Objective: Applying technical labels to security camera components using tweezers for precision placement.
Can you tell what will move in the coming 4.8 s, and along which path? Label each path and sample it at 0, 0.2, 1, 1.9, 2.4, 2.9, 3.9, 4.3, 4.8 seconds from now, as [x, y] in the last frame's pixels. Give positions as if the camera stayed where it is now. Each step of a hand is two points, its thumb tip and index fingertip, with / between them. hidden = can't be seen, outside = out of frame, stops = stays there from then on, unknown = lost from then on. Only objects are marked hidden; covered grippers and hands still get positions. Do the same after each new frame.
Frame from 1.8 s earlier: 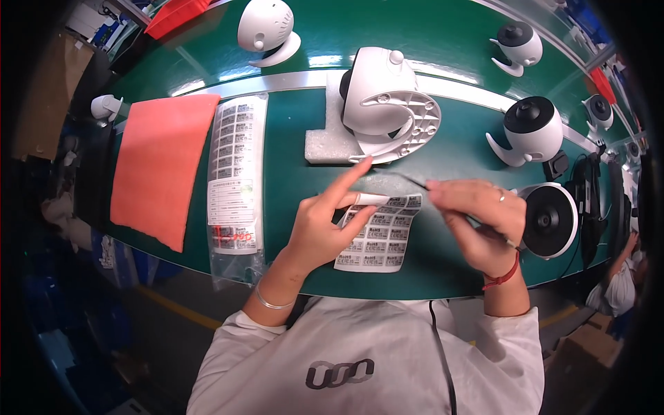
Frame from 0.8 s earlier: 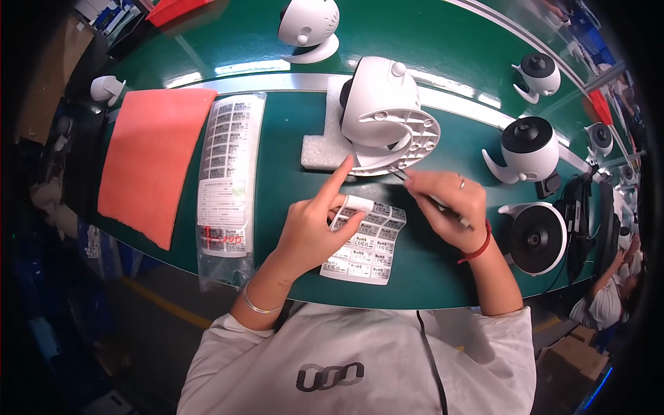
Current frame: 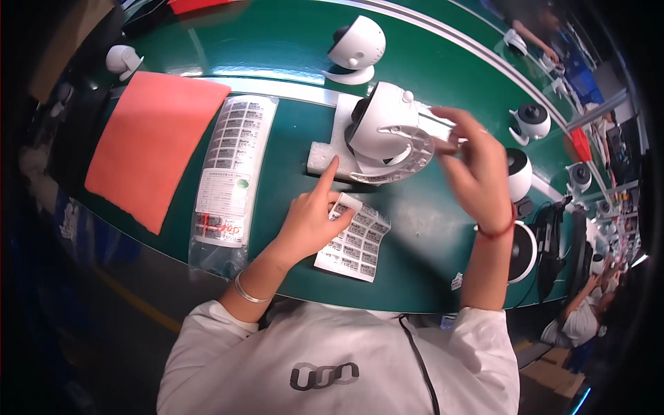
sheet of RoHS labels: [355, 239] [352, 241] [357, 244] [363, 222] [353, 231] [355, 223] [347, 236] [344, 238] [349, 241]
black tweezers: [440, 124] [425, 132] hidden hidden [432, 216] [445, 239] [403, 216] [399, 207] [399, 210]
white security camera: [390, 129] [388, 127] [552, 155] stops
white security camera: [356, 47] [356, 47] [396, 58] [385, 124] stops
left hand: [349, 213]/[334, 157] [348, 214]/[333, 160] [358, 219]/[344, 163] [351, 203]/[352, 192] [353, 213]/[353, 207] [352, 203]/[355, 194] [352, 217]/[346, 161] [354, 219]/[345, 161] [357, 223]/[351, 165]
right hand: [440, 160]/[436, 132] [421, 146]/[436, 134] [400, 102]/[395, 92] [405, 169]/[414, 136] [423, 197]/[409, 200] [423, 242]/[434, 214] [404, 222]/[394, 202] [401, 212]/[389, 191] [390, 194]/[387, 183]

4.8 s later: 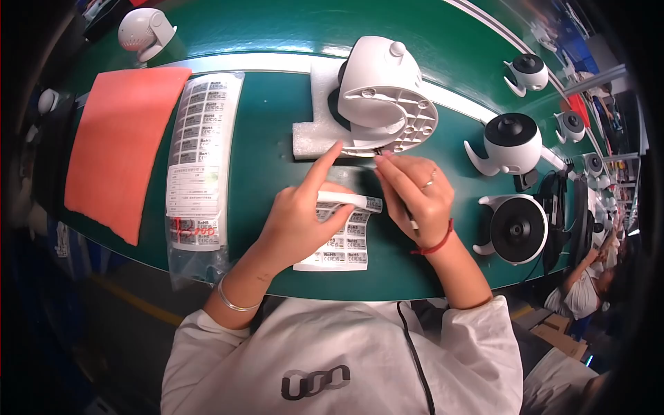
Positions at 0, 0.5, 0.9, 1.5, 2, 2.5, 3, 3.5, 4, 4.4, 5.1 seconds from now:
sheet of RoHS labels: [341, 232] [339, 233] [330, 230] [330, 227] [351, 254] [362, 240] [352, 254] [360, 254] [352, 241] [356, 247] [349, 248]
black tweezers: [398, 192] [406, 222] [379, 91] [398, 78] [477, 254] [515, 258] [461, 161] [424, 239] [440, 243] [448, 251] [426, 220]
white security camera: [383, 90] [383, 90] [385, 85] [476, 43] stops
white security camera: [517, 228] [517, 228] [517, 228] [517, 228] [514, 220] [506, 176] [415, 116] stops
left hand: [349, 209]/[336, 141] [349, 210]/[336, 140] [329, 200]/[317, 138] [333, 197]/[315, 135] [355, 227]/[347, 159] [373, 220]/[366, 151] [349, 226]/[348, 211] [359, 231]/[352, 209] [352, 218]/[339, 202] [358, 225]/[346, 206] [351, 226]/[343, 179]
right hand: [386, 173]/[382, 161] [394, 199]/[390, 190] [402, 109]/[408, 91] [412, 93]/[414, 80] [486, 262]/[488, 240] [506, 240]/[518, 238] [438, 182]/[442, 147] [396, 234]/[395, 219] [429, 256]/[442, 232] [422, 247]/[433, 228] [410, 203]/[422, 189]

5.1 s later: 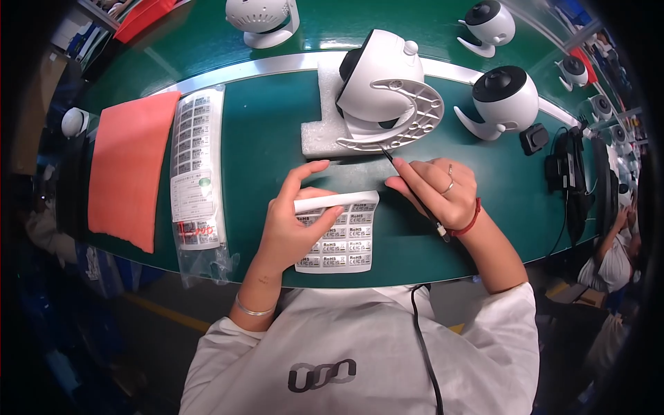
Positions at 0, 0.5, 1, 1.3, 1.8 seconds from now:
black tweezers: [415, 194] [423, 189] [411, 196] [433, 90] [412, 19]
white security camera: [384, 85] [384, 85] [384, 85] [382, 83] [449, 4]
left hand: [339, 210]/[324, 164] [340, 209]/[324, 164] [339, 213]/[325, 167] [344, 212]/[331, 165] [351, 220]/[343, 174]
right hand: [396, 178]/[402, 160] [397, 180]/[405, 159] [401, 187]/[401, 170] [440, 117]/[438, 90] [427, 25]/[429, 21]

